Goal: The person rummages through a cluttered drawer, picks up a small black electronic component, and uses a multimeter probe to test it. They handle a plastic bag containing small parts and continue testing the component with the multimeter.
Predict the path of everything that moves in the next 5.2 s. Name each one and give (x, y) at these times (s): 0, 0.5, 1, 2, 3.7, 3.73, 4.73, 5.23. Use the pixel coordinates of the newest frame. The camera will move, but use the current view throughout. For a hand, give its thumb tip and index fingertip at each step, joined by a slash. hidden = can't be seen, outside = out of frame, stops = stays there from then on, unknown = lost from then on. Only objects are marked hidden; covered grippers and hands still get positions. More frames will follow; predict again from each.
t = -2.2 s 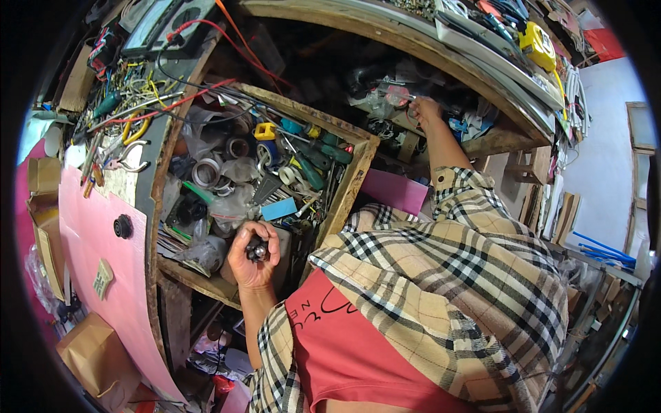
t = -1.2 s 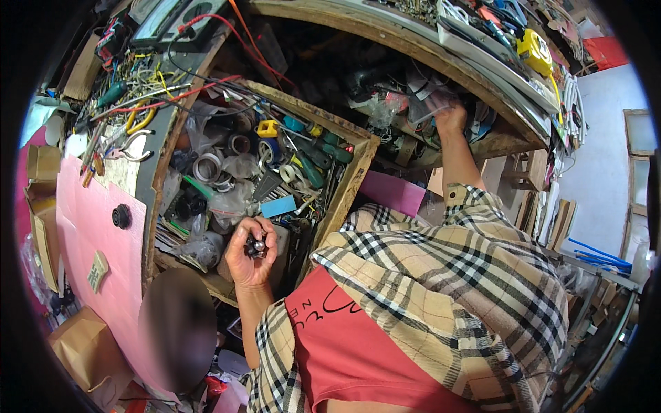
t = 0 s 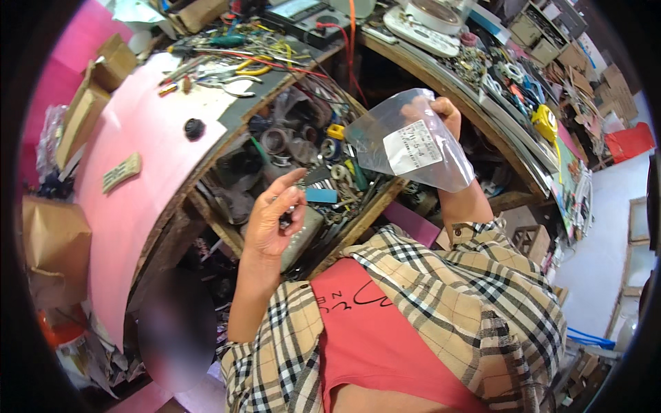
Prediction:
clear zip bag with white label: (409, 142) (322, 161) (259, 170) (265, 171) (247, 204) (248, 208) (264, 207) (261, 215)
handful of small dark metal parts: hidden (256, 205) (237, 220) (235, 227) (233, 237) (234, 236) (255, 244) (244, 263)
left hand: (293, 189)/(302, 173) (280, 181)/(271, 160) (235, 186)/(239, 189) (233, 194)/(241, 196) (227, 201)/(235, 205) (229, 201)/(237, 206) (254, 215)/(261, 220) (238, 234)/(246, 241)
right hand: (426, 103)/(431, 116) (297, 128)/(305, 141) (306, 77)/(276, 111) (280, 132)/(273, 123) (266, 213)/(236, 188) (267, 212)/(239, 191) (265, 189)/(281, 196) (276, 184)/(286, 178)

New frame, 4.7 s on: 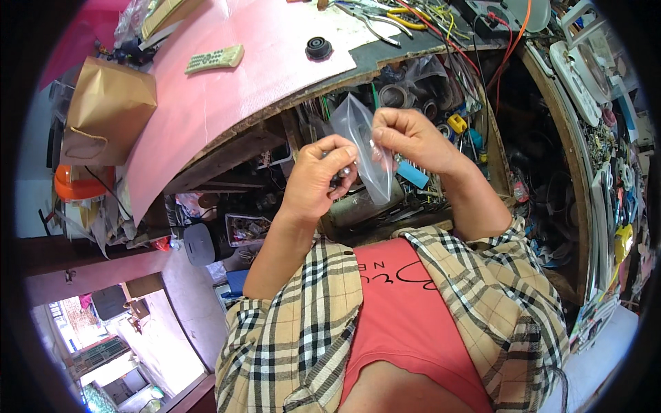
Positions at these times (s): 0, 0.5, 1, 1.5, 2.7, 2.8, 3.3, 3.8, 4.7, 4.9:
clear zip bag with white label: (364, 147) (356, 153) (336, 159) (314, 132) (321, 90) (334, 97) (351, 117) (388, 169) (362, 173) (358, 187)
handful of small dark metal parts: (339, 176) (314, 189) (312, 188) hidden (343, 147) (350, 150) hidden hidden hidden hidden
left hand: (352, 149)/(355, 157) (322, 160)/(325, 170) (310, 156)/(329, 152) (272, 131)/(304, 110) (336, 124)/(344, 112) (336, 123)/(347, 116) (324, 120)/(340, 116) (354, 154)/(366, 142) (344, 148)/(344, 152) (343, 161)/(344, 162)
right hand: (373, 132)/(382, 145) (384, 132)/(396, 131) (353, 154)/(360, 143) (344, 117)/(341, 112) (386, 94)/(381, 69) (371, 113)/(369, 102) (376, 121)/(367, 120) (414, 128)/(405, 134) (390, 193)/(365, 146) (383, 210)/(356, 155)

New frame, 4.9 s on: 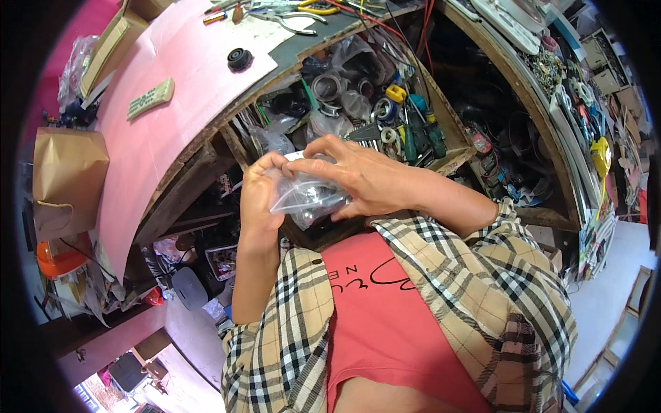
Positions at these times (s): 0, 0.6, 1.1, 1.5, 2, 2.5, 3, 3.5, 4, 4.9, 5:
clear zip bag with white label: (308, 194) (354, 144) (396, 167) (410, 150) (395, 168) (405, 152) (338, 172) (343, 168) (348, 195) (358, 193) (353, 186)
left hand: (287, 170)/(287, 172) (304, 147)/(311, 132) (283, 159)/(292, 152) (282, 161)/(290, 154) (277, 163)/(285, 155) (286, 161)/(295, 155) (296, 147)/(328, 144) (325, 168)/(324, 139) (340, 203)/(329, 154) (332, 179)/(332, 176) (327, 177)/(325, 177)
right hand: (342, 210)/(292, 162) (367, 136)/(355, 134) (399, 163)/(390, 162) (408, 143)/(400, 144) (389, 163)/(385, 163) (401, 146)/(393, 148) (366, 194)/(340, 187) (373, 154)/(370, 120) (339, 180)/(332, 171) (384, 171)/(334, 169) (387, 165)/(337, 165)

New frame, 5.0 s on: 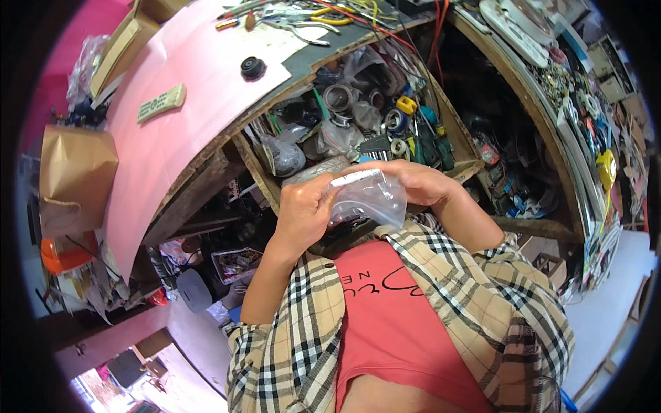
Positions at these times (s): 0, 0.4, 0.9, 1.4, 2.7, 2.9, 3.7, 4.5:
clear zip bag with white label: (366, 196) (359, 188) (347, 176) (343, 179) (355, 189) (356, 188) (353, 186) (357, 190)
handful of small dark metal parts: hidden hidden (342, 192) hidden (345, 181) (346, 173) (352, 182) (353, 178)
left hand: (340, 187)/(338, 187) (335, 186)/(338, 178) (329, 176)/(338, 165) (304, 175)/(324, 168) (345, 192)/(344, 175) (341, 181)/(350, 167) (346, 176)/(352, 163) (346, 170)/(358, 162)
right hand: (400, 177)/(351, 175) (361, 196)/(354, 192) (357, 177)/(346, 170) (358, 172)/(352, 177) (361, 195)/(350, 186) (357, 187)/(347, 189) (344, 201)/(339, 194) (349, 191)/(348, 195)

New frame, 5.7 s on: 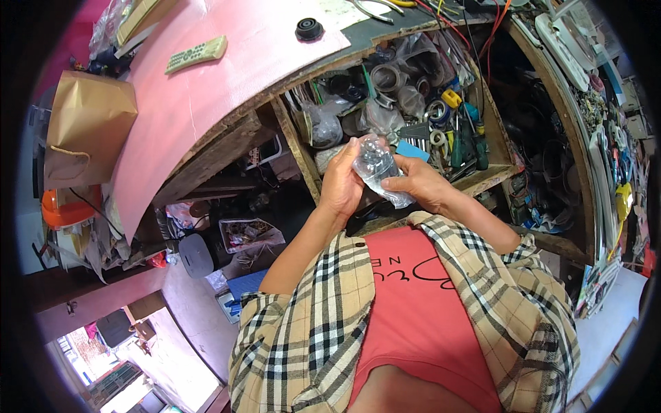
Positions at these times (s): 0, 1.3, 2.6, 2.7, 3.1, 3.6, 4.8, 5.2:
clear zip bag with white label: (379, 169) (394, 169) (435, 73) (432, 75) (368, 123) (341, 119) (310, 104) (306, 104)
handful of small dark metal parts: (378, 164) (373, 165) (424, 71) (421, 73) (373, 114) (358, 104) hidden hidden
left hand: (357, 141)/(372, 136) (351, 142)/(367, 136) (366, 150)/(382, 151) (367, 151)/(382, 152) (376, 152)/(388, 155) (398, 163)/(408, 167) (401, 170)/(411, 172) (402, 167)/(405, 165)
right hand: (382, 185)/(375, 171) (376, 181)/(369, 167) (430, 83)/(425, 72) (428, 85)/(422, 74) (384, 126)/(375, 111) (365, 116)/(360, 103) (331, 106)/(325, 89) (323, 119)/(321, 107)

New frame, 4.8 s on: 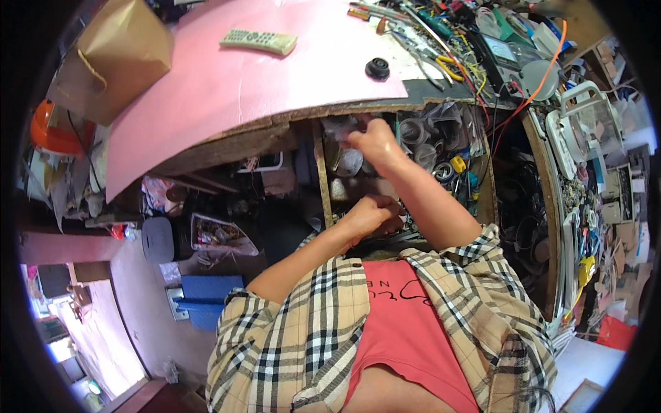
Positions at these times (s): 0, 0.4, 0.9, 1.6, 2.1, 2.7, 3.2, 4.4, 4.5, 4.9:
clear zip bag with white label: (343, 130) (346, 129) (348, 126) (362, 128) stops
round black electronic component: (377, 69) (377, 69) (377, 69) (377, 69) (360, 69) (346, 60) (344, 59) (382, 121) (392, 145) (391, 188)
left hand: (397, 210)/(404, 215) (399, 208)/(400, 208) (392, 202)/(394, 203) (357, 128)/(358, 133) (359, 69)/(354, 54) (325, 61)/(343, 53) (323, 63)/(338, 51) (368, 115)/(384, 107) (378, 137)/(393, 131) (381, 177)/(396, 179)
right hand: (351, 139)/(348, 122) (343, 147)/(344, 136) (332, 160)/(330, 150) (376, 173)/(376, 168) (358, 195)/(361, 193) (357, 199)/(360, 195) unknown

